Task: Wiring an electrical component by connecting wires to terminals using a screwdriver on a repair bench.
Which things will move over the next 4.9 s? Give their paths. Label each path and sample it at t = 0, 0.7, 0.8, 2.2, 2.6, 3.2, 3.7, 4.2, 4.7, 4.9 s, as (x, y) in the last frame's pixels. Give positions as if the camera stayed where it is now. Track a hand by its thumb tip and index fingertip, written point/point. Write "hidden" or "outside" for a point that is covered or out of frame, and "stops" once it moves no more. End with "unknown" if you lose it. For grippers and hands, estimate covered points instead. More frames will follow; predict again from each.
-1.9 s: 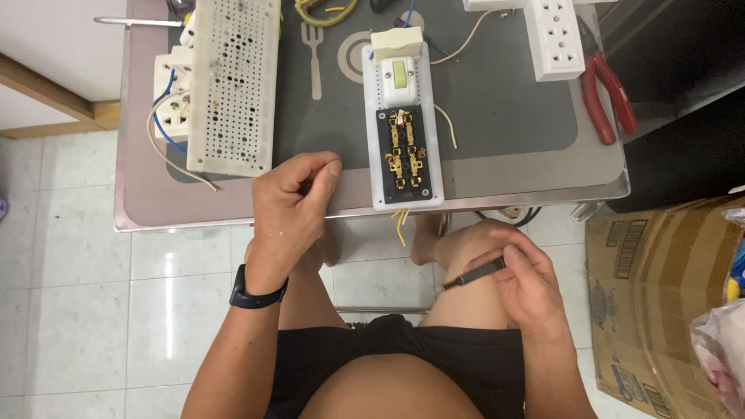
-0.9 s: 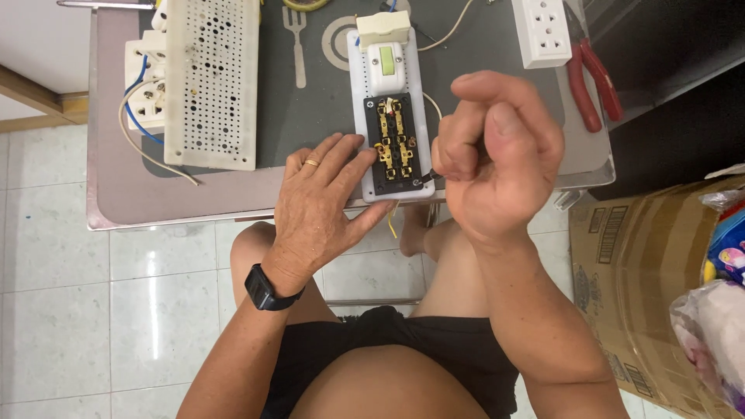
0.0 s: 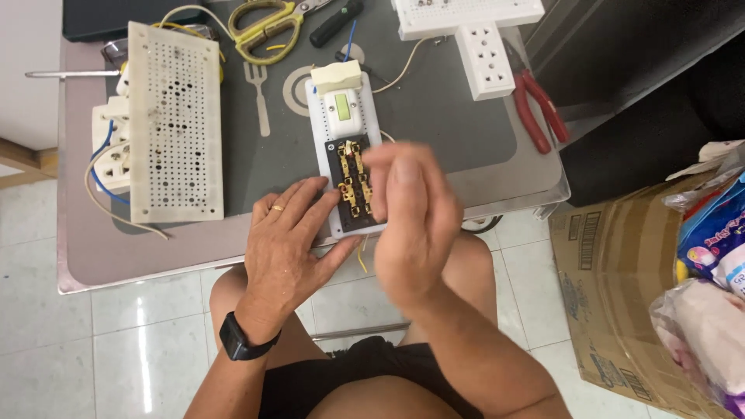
right hand: (404, 164)/(362, 166) (320, 192)/(298, 211) (359, 150)/(336, 115) (387, 176)/(356, 173) (378, 181)/(341, 169) (366, 182)/(362, 175) (373, 189)/(345, 166) (369, 191)/(351, 174) (372, 186)/(346, 160) (350, 173)/(365, 166)

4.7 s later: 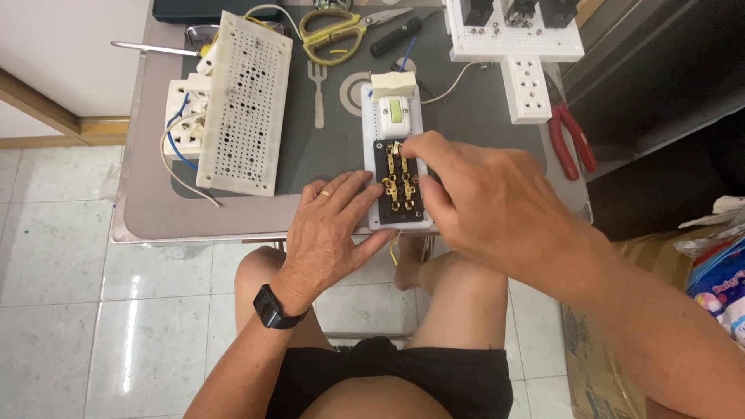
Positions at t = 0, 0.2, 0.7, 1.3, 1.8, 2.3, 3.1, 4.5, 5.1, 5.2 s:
dark screwdriver with blue cap: hidden (435, 171) hidden hidden hidden hidden hidden hidden (521, 207) (537, 213)
left hand: (396, 227)/(380, 188) (396, 226)/(380, 186) (400, 226)/(382, 187) (428, 216)/(428, 201) (434, 211)/(422, 217) (438, 213)/(431, 211) (438, 212)/(425, 217) (440, 214)/(433, 221) (439, 207)/(427, 205) (438, 200)/(430, 198)
right hand: (432, 178)/(412, 152) (413, 164)/(428, 160) (436, 166)/(418, 147) (443, 167)/(439, 166) (466, 186)/(431, 169) (473, 172)/(446, 167) (459, 195)/(461, 165) (496, 188)/(468, 163) (527, 197)/(542, 168) (560, 204)/(578, 176)

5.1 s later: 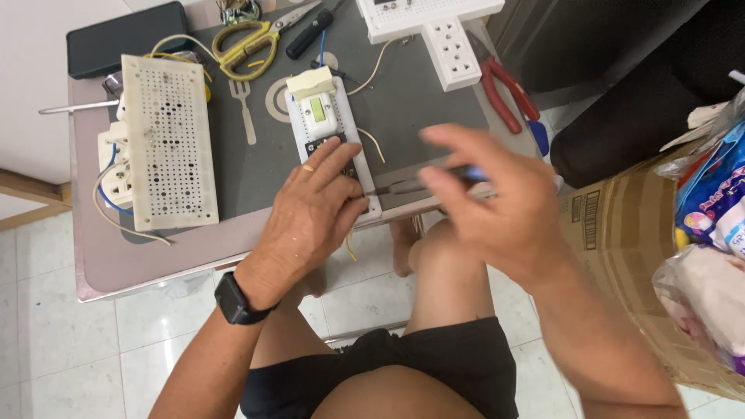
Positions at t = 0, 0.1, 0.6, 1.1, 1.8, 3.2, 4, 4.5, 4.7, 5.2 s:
dark screwdriver with blue cap: (421, 183) (449, 183) (422, 286) (441, 264) (335, 121) (287, 123) (269, 134) (263, 130) (261, 128) hidden
left hand: (365, 198)/(353, 199) (359, 192)/(351, 192) (364, 91)/(351, 106) outside (299, 186)/(293, 172) (309, 201)/(300, 181) (300, 188)/(304, 181) stops
right hand: (427, 171)/(429, 139) (469, 169)/(477, 137) (434, 265)/(428, 256) (458, 245)/(448, 231) (340, 92)/(332, 76) (273, 84)/(278, 87) (234, 89)/(224, 92) (229, 108)/(215, 117) (232, 71)/(250, 103) (261, 43)/(267, 66)

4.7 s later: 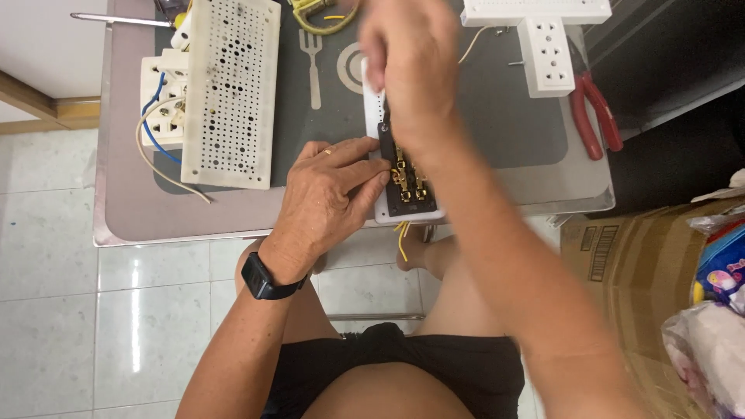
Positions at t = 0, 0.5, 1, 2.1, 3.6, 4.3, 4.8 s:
dark screwdriver with blue cap: (385, 102) hidden hidden hidden hidden (388, 44) (425, 39)
left hand: (384, 169)/(388, 168) (385, 168)/(390, 171) (384, 169)/(390, 167) (394, 158)/(392, 153) (395, 165)/(381, 124) (405, 165)/(399, 161) (407, 168)/(397, 161)
right hand: (377, 27)/(382, 71) outside/(405, 29) outside/(414, 37) (370, 42)/(384, 32) (407, 58)/(389, 46) (347, 51)/(332, 53) (389, 3)/outside

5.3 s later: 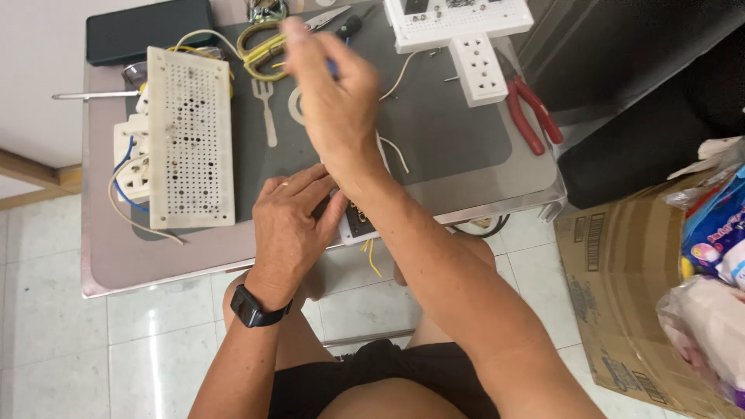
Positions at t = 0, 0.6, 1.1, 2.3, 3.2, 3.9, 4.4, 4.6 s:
left hand: (342, 186)/(341, 181) (342, 187)/(336, 190) (347, 187)/(338, 183) (373, 223)/(346, 191) (372, 244)/(348, 182) (365, 238)/(344, 183) stops
right hand: (293, 29)/(292, 79) (273, 56)/(294, 122) (254, 69)/(298, 130) (298, 34)/(288, 86) (269, 36)/(253, 75) (251, 88)/(272, 138) (294, 98)/(304, 94) (313, 100)/(312, 93)

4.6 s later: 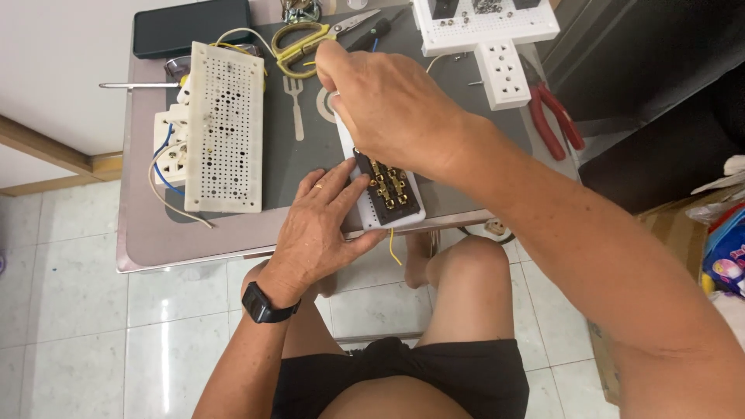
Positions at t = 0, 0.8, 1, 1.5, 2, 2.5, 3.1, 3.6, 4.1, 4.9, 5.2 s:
dark screwdriver with blue cap: hidden hidden hidden hidden (471, 300) (476, 308) (453, 312) (450, 313) (448, 312) (458, 314) (455, 312)
short yellow wire: (391, 247) (391, 247) (391, 247) (391, 247) (391, 247) (391, 247) (391, 247) (384, 211) (379, 162) (490, 96) (490, 96)
left hand: (383, 230)/(364, 178) (357, 157)/(346, 174) (357, 152)/(338, 173) (359, 156)/(347, 163) (413, 93)/(393, 104) (457, 41)/(448, 43) (370, 200)/(365, 172) (371, 171)/(379, 168) (339, 114)/(353, 113) (459, 41)/(444, 45) (403, 140)/(406, 118)
right hand: (344, 95)/(343, 88) (341, 100)/(326, 72) (363, 105)/(323, 69) (385, 105)/(346, 61) (477, 257)/(468, 243) (478, 274)/(464, 260) (456, 274)/(441, 258) (454, 274)/(439, 257) (452, 275)/(437, 265) (461, 278)/(443, 265) (455, 274)/(440, 266)

